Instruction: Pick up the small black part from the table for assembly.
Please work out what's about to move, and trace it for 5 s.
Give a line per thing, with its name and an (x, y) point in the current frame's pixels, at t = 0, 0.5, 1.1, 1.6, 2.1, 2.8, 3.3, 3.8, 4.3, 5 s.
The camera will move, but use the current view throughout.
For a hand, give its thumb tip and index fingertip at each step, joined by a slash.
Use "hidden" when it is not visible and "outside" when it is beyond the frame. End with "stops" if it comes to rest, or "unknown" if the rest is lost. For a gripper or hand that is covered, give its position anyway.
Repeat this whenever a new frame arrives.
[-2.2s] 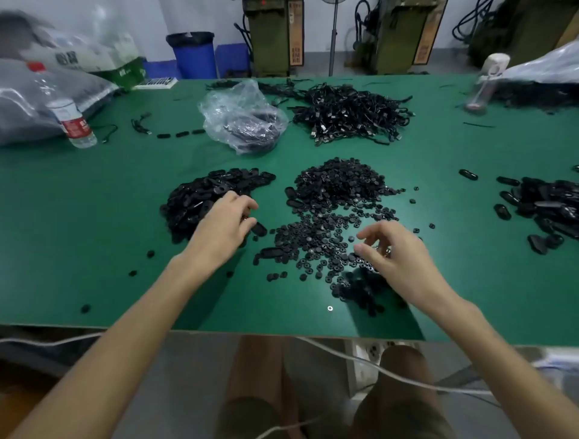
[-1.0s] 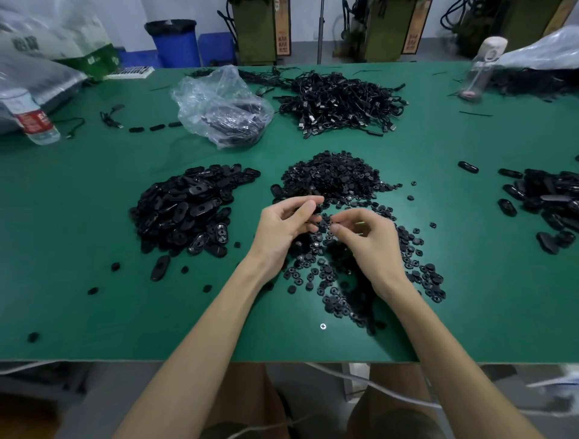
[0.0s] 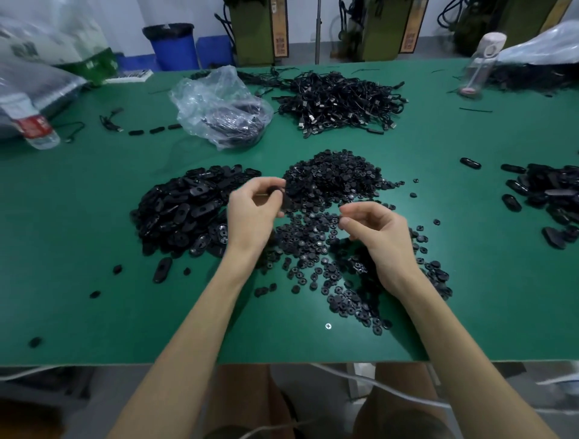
black oval plastic shell: hidden hidden (307, 214) (331, 214) (329, 212) (331, 212) (334, 214) (333, 220) stops
left hand: (278, 194)/(284, 184) (200, 205)/(196, 203) (312, 209)/(312, 202) (333, 226)/(333, 203) (329, 225)/(333, 209) (327, 221)/(333, 203) (332, 222)/(335, 208) (328, 220)/(330, 215) (330, 226)/(329, 220) (331, 225)/(333, 217)

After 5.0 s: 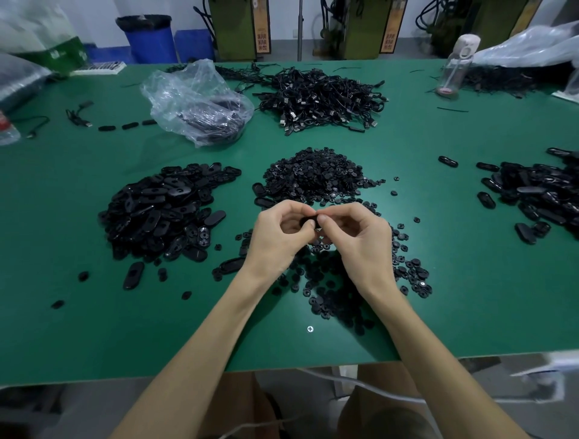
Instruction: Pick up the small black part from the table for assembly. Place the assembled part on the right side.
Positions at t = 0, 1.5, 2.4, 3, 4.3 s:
black oval plastic shell: (310, 221) (436, 222) (456, 220) stops
left hand: (312, 225)/(314, 216) (268, 215)/(265, 219) (327, 221)/(317, 202) (304, 213)/(321, 220) (311, 218)/(313, 216)
right hand: (322, 219)/(320, 214) (444, 222)/(442, 211) (373, 226)/(378, 219) (379, 207)/(377, 213) (326, 223)/(333, 210)

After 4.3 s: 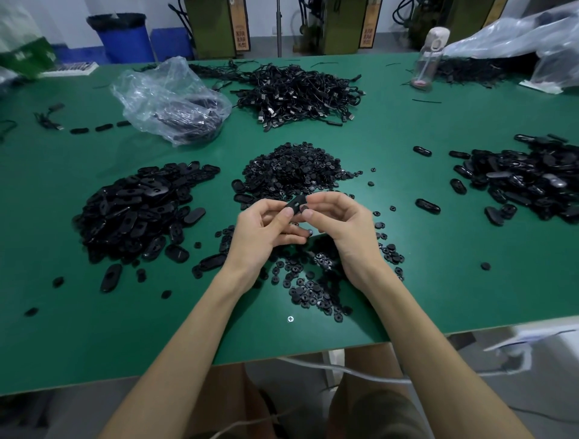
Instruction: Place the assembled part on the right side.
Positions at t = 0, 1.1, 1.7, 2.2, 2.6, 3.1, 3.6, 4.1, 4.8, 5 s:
black oval plastic shell: (296, 204) (295, 207) (294, 207) (297, 211) (287, 207) (291, 215) (287, 217) (289, 208) (356, 194) (394, 206)
left hand: (289, 210)/(291, 209) (285, 206)/(288, 212) (288, 209)/(292, 213) (295, 217)/(299, 216) (286, 209)/(291, 213) (295, 219)/(297, 223) (292, 222)/(295, 221) (296, 213)/(298, 210) (188, 185)/(197, 172) (155, 202)/(159, 194)
right hand: (303, 215)/(309, 202) (313, 210)/(308, 203) (305, 211)/(306, 207) (308, 213)/(308, 213) (308, 214)/(293, 203) (304, 213)/(303, 209) (301, 214)/(300, 211) (307, 209)/(304, 204) (367, 194)/(363, 188) (405, 202)/(400, 198)

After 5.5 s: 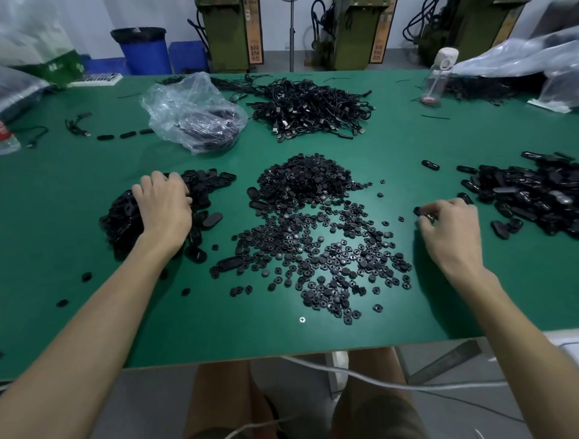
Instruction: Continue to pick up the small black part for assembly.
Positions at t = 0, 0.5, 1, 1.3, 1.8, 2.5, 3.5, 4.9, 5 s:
black oval plastic shell: hidden (301, 214) (305, 218) (315, 216) (316, 219) (316, 216) (311, 216) (306, 210) (310, 211)
left hand: (184, 198)/(176, 193) (307, 218)/(307, 211) (311, 219)/(310, 207) (317, 224)/(315, 211) (315, 227)/(317, 212) (318, 224)/(317, 210) (308, 220)/(312, 208) (305, 214)/(304, 207) (306, 215)/(306, 208)
right hand: (425, 217)/(424, 212) (347, 216)/(347, 215) (343, 207)/(341, 208) (339, 208)/(336, 208) (338, 212)/(333, 209) (331, 216)/(327, 208) (328, 220)/(329, 217) (333, 218)/(312, 200) (331, 215)/(319, 193)

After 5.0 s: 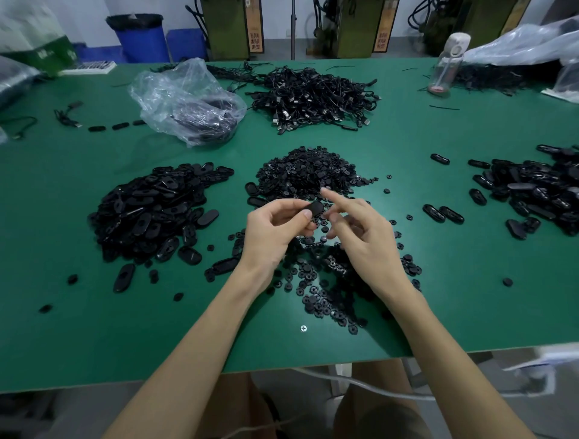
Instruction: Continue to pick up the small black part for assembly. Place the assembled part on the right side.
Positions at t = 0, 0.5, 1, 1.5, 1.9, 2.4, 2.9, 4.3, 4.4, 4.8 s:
black oval plastic shell: (313, 209) (321, 219) (322, 219) (315, 224) (319, 220) (315, 225) (319, 221) (427, 220) (427, 218) (430, 222)
left hand: (308, 214)/(308, 207) (319, 226)/(318, 216) (320, 226)/(319, 217) (316, 230)/(318, 221) (318, 225)/(318, 218) (317, 230)/(320, 222) (317, 226)/(319, 217) (176, 213)/(177, 207) (177, 212)/(177, 207) (203, 198)/(203, 193)
right hand: (336, 214)/(322, 190) (330, 219)/(328, 218) (329, 221)/(327, 219) (324, 229)/(324, 226) (328, 223)/(328, 220) (323, 227)/(325, 226) (327, 224)/(329, 223) (433, 226)/(431, 225) (428, 224)/(431, 225) (339, 240)/(347, 225)

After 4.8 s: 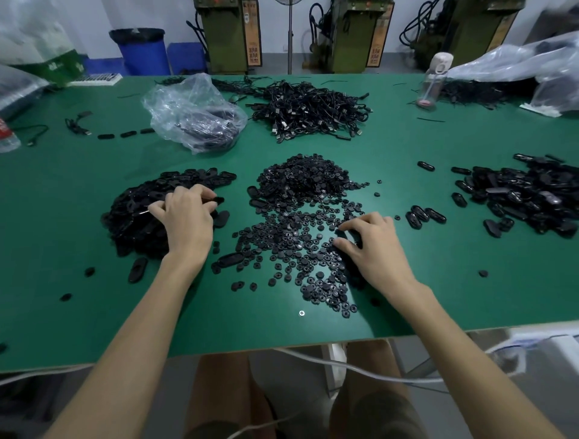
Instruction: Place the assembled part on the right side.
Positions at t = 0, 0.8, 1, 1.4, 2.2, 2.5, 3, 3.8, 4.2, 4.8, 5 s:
black oval plastic shell: (215, 200) (314, 213) (319, 217) stops
small round black button: hidden (333, 219) (335, 214) (343, 206) (346, 203) (344, 204) (339, 206) hidden hidden hidden hidden
left hand: (209, 200)/(209, 195) (308, 216)/(313, 207) (316, 219)/(317, 210) (318, 215)/(318, 210) (318, 219)/(317, 211) (316, 220)/(317, 211) (319, 222)/(317, 210) (322, 223)/(322, 214) (316, 215)/(318, 217) (319, 220)/(317, 216) (321, 224)/(320, 219)
right hand: (333, 237)/(341, 224) (336, 217)/(337, 219) (337, 215)/(339, 215) (345, 209)/(344, 208) (342, 212)/(344, 199) (345, 208)/(344, 198) (339, 211)/(340, 206) (331, 216)/(333, 211) stops

